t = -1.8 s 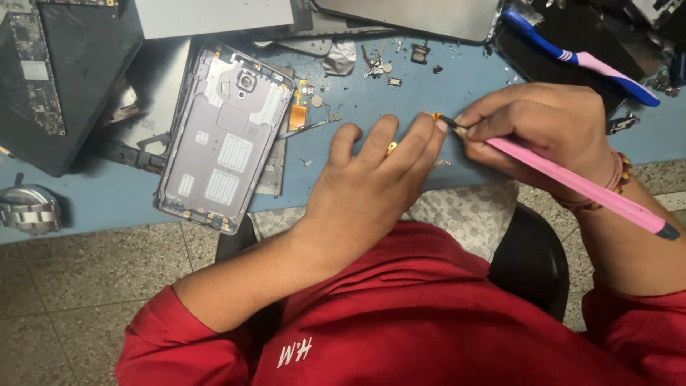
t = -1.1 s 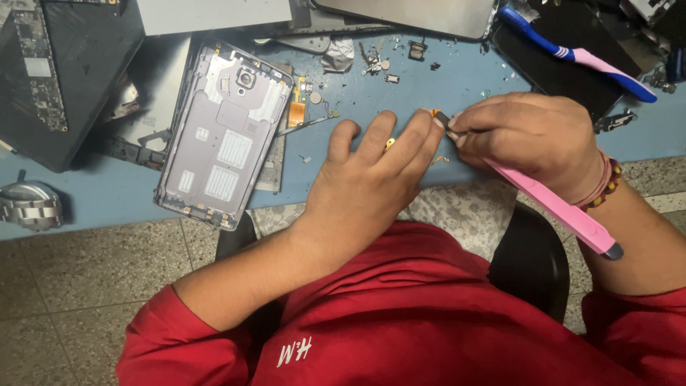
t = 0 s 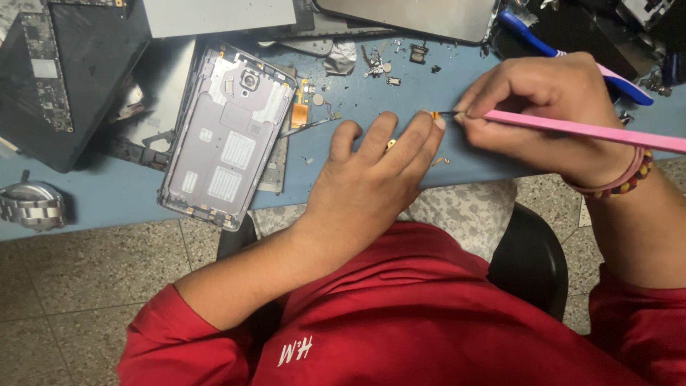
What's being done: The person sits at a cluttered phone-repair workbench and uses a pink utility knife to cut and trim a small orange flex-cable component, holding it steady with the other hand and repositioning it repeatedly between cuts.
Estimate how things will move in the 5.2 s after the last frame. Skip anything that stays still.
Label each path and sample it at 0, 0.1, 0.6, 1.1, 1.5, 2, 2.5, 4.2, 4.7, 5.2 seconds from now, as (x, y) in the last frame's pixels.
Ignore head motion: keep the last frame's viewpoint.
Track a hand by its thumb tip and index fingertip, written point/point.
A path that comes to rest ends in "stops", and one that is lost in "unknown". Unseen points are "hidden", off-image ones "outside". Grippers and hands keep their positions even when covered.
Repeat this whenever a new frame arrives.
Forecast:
pink utility knife: (579, 130) (581, 133) (577, 135) (574, 145) (580, 93) (576, 119) (572, 142) hidden hidden hidden
left hand: (410, 169)/(435, 121) (410, 167)/(433, 121) (410, 169)/(435, 121) (409, 174)/(433, 124) (410, 172)/(432, 123) (409, 173)/(433, 123) (409, 177)/(433, 122) (430, 158)/(437, 117) (425, 158)/(438, 118) (412, 181)/(434, 120)
right hand: (465, 126)/(478, 119) (466, 128)/(481, 121) (471, 126)/(487, 125) (461, 142)/(478, 126) (461, 110)/(473, 101) (472, 121)/(490, 120) (466, 126)/(481, 128) unknown

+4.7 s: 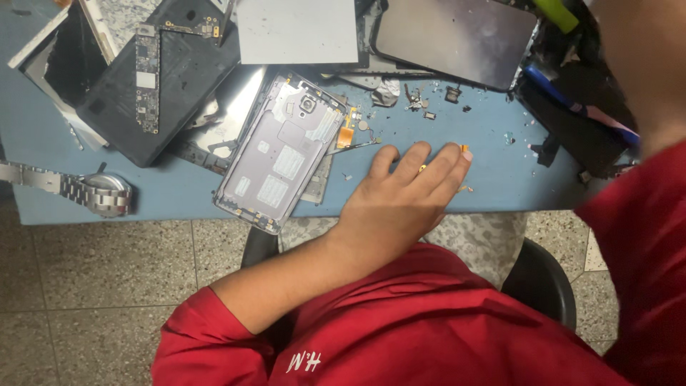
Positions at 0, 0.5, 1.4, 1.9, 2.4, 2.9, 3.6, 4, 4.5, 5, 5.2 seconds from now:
pink utility knife: hidden hidden (564, 219) (568, 225) (596, 201) (559, 253) (540, 243) (513, 255) (534, 239) (560, 224) (572, 216)
orange flex cable: (422, 168) (416, 168) (409, 173) (409, 175) (408, 176) (409, 177) (409, 179) (411, 177) (409, 175) (408, 173) (434, 171)
left hand: (446, 186)/(461, 151) (431, 207)/(458, 153) (430, 208)/(451, 159) (430, 203)/(450, 160) (431, 200)/(449, 158) (429, 201)/(449, 157) (428, 199)/(448, 158) (431, 196)/(448, 159) (430, 199)/(449, 158) (429, 209)/(452, 158) (434, 222)/(460, 162)

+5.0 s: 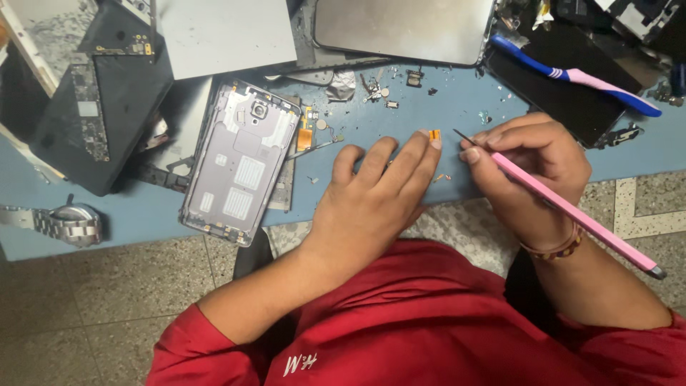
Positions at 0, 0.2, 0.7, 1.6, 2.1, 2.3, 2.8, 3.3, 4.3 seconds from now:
pink utility knife: (557, 202) (570, 192) (601, 190) (476, 214) (479, 209) (479, 210) (477, 209) (507, 207) (539, 215)
orange flex cable: (390, 164) (417, 159) (403, 170) (390, 167) (392, 164) (384, 168) (389, 167) (394, 167) (410, 148)
left hand: (418, 199)/(432, 144) (425, 212)/(441, 147) (422, 231)/(427, 148) (383, 197)/(413, 151) (417, 218)/(407, 157) (410, 211)/(407, 159) (397, 209)/(403, 176) (410, 205)/(429, 155) (433, 206)/(418, 160)
right hand: (471, 151)/(497, 145) (479, 145)/(501, 139) (523, 139)/(531, 132) (424, 167)/(445, 171) (428, 169)/(449, 170) (427, 168)/(449, 170) (426, 165)/(448, 167) (442, 164)/(465, 165) (472, 186)/(479, 152)

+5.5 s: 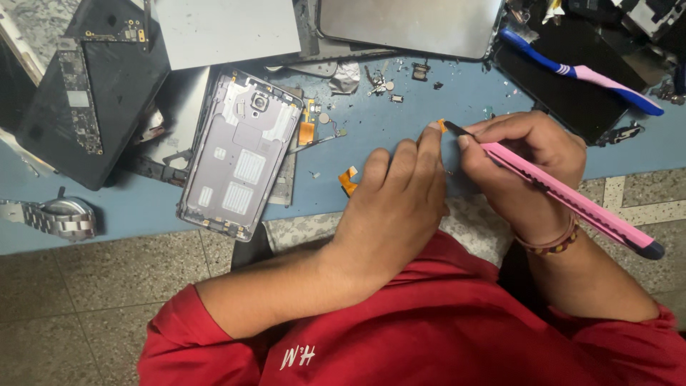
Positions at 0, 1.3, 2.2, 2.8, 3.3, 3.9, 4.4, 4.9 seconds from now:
pink utility knife: (553, 188) (567, 177) (503, 217) (557, 182) (554, 189) (533, 203) (491, 215) (497, 216)
right hand: (463, 137)/(482, 138) (467, 133)/(486, 139) (446, 168)/(460, 159) (466, 135)/(487, 135) (464, 136)/(484, 142) (457, 147)/(482, 146) (443, 162)/(456, 156) (438, 159)/(458, 155)

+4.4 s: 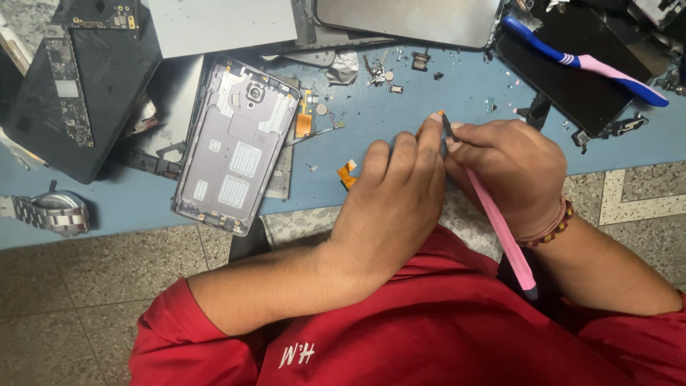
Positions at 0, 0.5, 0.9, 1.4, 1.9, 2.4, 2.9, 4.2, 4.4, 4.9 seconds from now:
pink utility knife: (491, 209) (497, 209) (520, 198) (564, 169) (544, 187) (511, 209) (522, 206) (496, 215) (491, 215) (541, 192)
left hand: (424, 176)/(425, 134) (421, 180)/(425, 133) (419, 181)/(421, 131) (422, 179)/(417, 147) (422, 176)/(421, 139) (421, 178)/(424, 132) (422, 179)/(420, 142) (421, 178)/(424, 134) (421, 180)/(423, 133) (422, 177)/(420, 141)
right hand: (443, 156)/(456, 149) (438, 152)/(458, 148) (445, 146)/(464, 139) (467, 125)/(488, 130) (462, 130)/(481, 136) (446, 160)/(464, 152) (458, 162)/(469, 156) (439, 165)/(461, 156) (438, 160)/(459, 156) (471, 135)/(492, 137)

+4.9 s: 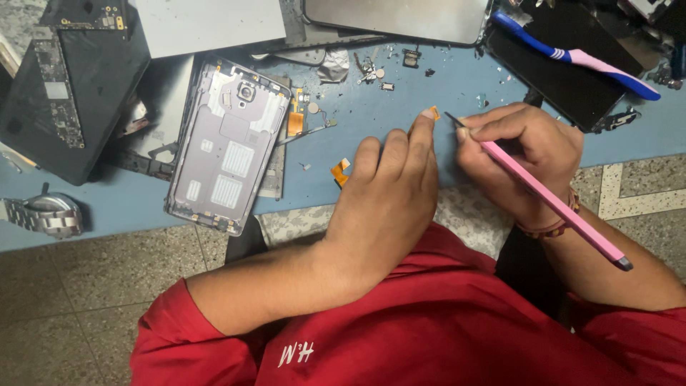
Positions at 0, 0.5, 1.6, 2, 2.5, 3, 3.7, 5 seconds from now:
pink utility knife: (536, 188) (538, 184) (501, 209) (507, 208) (513, 206) (507, 209) (512, 193) (504, 208)
right hand: (465, 132)/(487, 133) (455, 134)/(477, 135) (441, 158)/(456, 150) (449, 158)/(458, 154) (466, 156)/(468, 152) (458, 156)/(466, 154) (445, 138)/(470, 138) (449, 154)/(455, 151)

